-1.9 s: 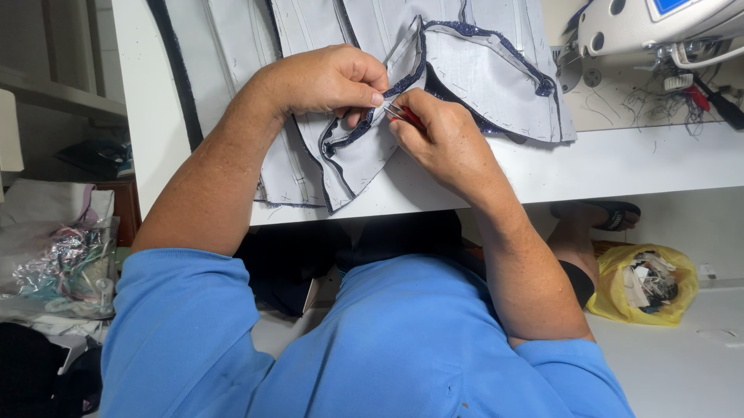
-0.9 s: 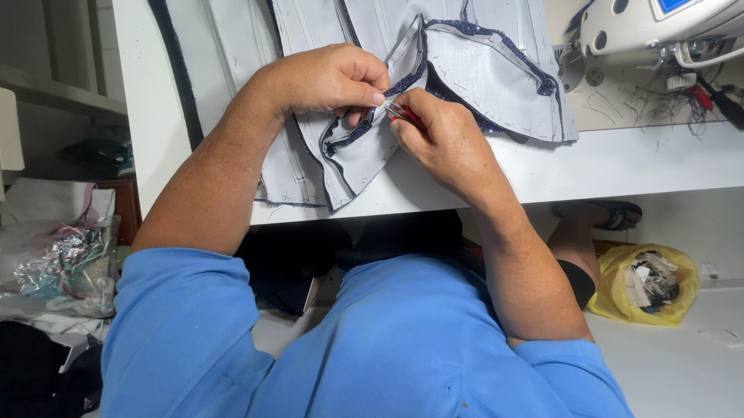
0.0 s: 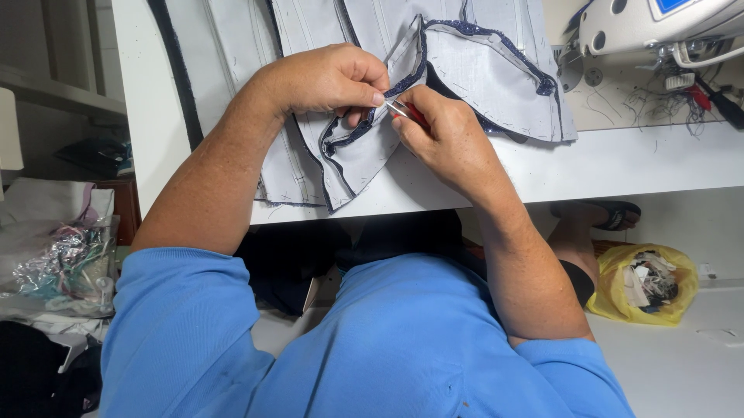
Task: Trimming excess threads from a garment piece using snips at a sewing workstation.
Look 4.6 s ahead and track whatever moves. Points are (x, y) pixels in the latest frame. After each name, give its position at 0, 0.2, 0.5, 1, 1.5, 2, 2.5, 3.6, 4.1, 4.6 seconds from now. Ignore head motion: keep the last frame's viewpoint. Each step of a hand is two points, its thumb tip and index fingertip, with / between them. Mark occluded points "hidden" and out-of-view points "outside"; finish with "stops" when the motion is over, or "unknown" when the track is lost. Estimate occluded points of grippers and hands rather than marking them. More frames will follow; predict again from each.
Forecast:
right hand: (400, 121)/(408, 127) (400, 123)/(411, 131) (399, 124)/(413, 130) (399, 123)/(405, 128) (399, 122)/(404, 126) (397, 125)/(404, 129) (397, 123)/(407, 130) (396, 122)/(403, 127) (391, 125)/(388, 126) (402, 127)/(405, 126)

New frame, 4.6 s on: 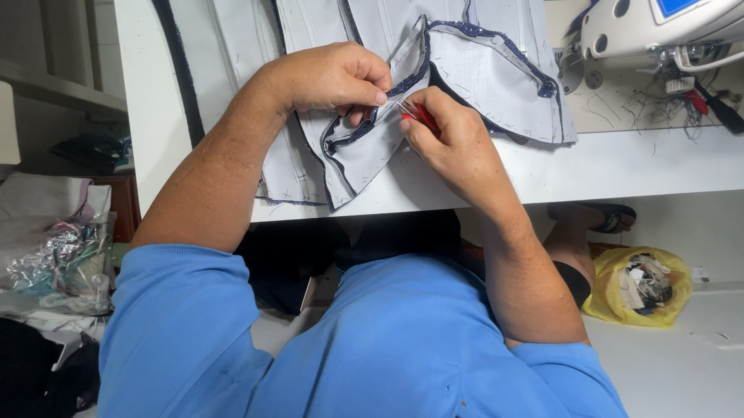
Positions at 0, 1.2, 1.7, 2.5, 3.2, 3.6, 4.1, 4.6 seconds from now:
grey corset piece with navy sequin trim: (387, 55) (386, 48) (386, 48) (386, 47) (385, 47) (384, 49) (384, 52) (344, 34)
red thread snips: (420, 115) (409, 119) (405, 118) (402, 115) (400, 113) (423, 117) (448, 116) (629, 136)
right hand: (408, 125)/(410, 125) (399, 123)/(407, 106) (397, 123)/(408, 105) (392, 121)/(404, 106) (394, 113)/(404, 103) (401, 116)/(406, 118) (417, 114)/(415, 121) (605, 126)/(594, 121)

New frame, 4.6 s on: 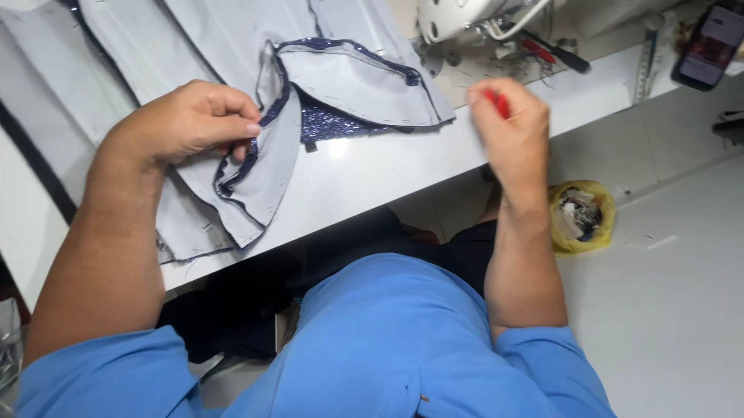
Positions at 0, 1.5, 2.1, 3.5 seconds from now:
grey corset piece with navy sequin trim: (221, 75) (243, 85) (200, 95) (259, 98)
red thread snips: (499, 102) (527, 96) (520, 106) (527, 147)
left hand: (259, 131)/(253, 141) (272, 140)/(269, 149) (262, 157)/(247, 165) (24, 282)/(15, 267)
right hand: (476, 99)/(466, 97) (531, 94)/(527, 90) (523, 100)/(520, 85) (506, 132)/(508, 133)

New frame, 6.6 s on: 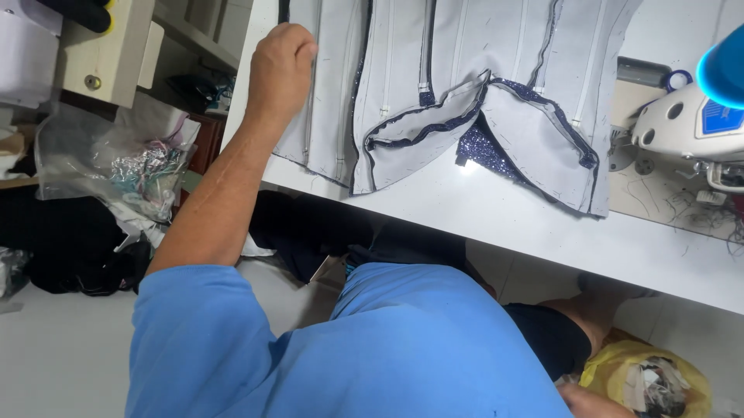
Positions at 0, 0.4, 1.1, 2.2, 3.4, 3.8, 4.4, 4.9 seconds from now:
red thread snips: hidden hidden (562, 375) (561, 330) (525, 319) (518, 318) (503, 315) (508, 317)
left hand: (306, 48)/(309, 60) (320, 59)/(322, 72) (471, 206)/(477, 216) (327, 75)/(345, 71) (402, 84)/(405, 91) (402, 104)/(405, 108) (463, 73)/(467, 81) (469, 117)/(475, 123)

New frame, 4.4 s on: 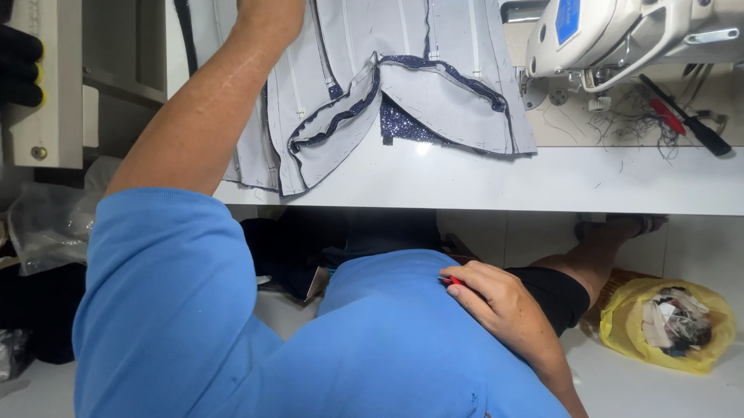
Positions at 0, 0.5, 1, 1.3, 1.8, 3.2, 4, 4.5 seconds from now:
grey corset piece with navy sequin trim: (346, 62) (346, 62) (346, 62) (346, 62) (337, 70) (332, 56) (331, 80) (331, 84)
red thread snips: (453, 281) (460, 282) (451, 291) (467, 277) (477, 219) (438, 181) (451, 184) (457, 186)
left hand: (344, 72)/(354, 78) (350, 106)/(362, 110) (594, 241)/(597, 240) (376, 130)/(385, 133) (349, 112)/(354, 81) (361, 112)/(347, 108) (339, 92)/(335, 96) (339, 86)/(342, 94)
right hand: (450, 287)/(437, 275) (457, 287)/(445, 277) (447, 298)/(434, 276) (472, 287)/(453, 264) (466, 225)/(469, 195) (439, 165)/(440, 167) (448, 167)/(449, 164) (456, 169)/(454, 168)

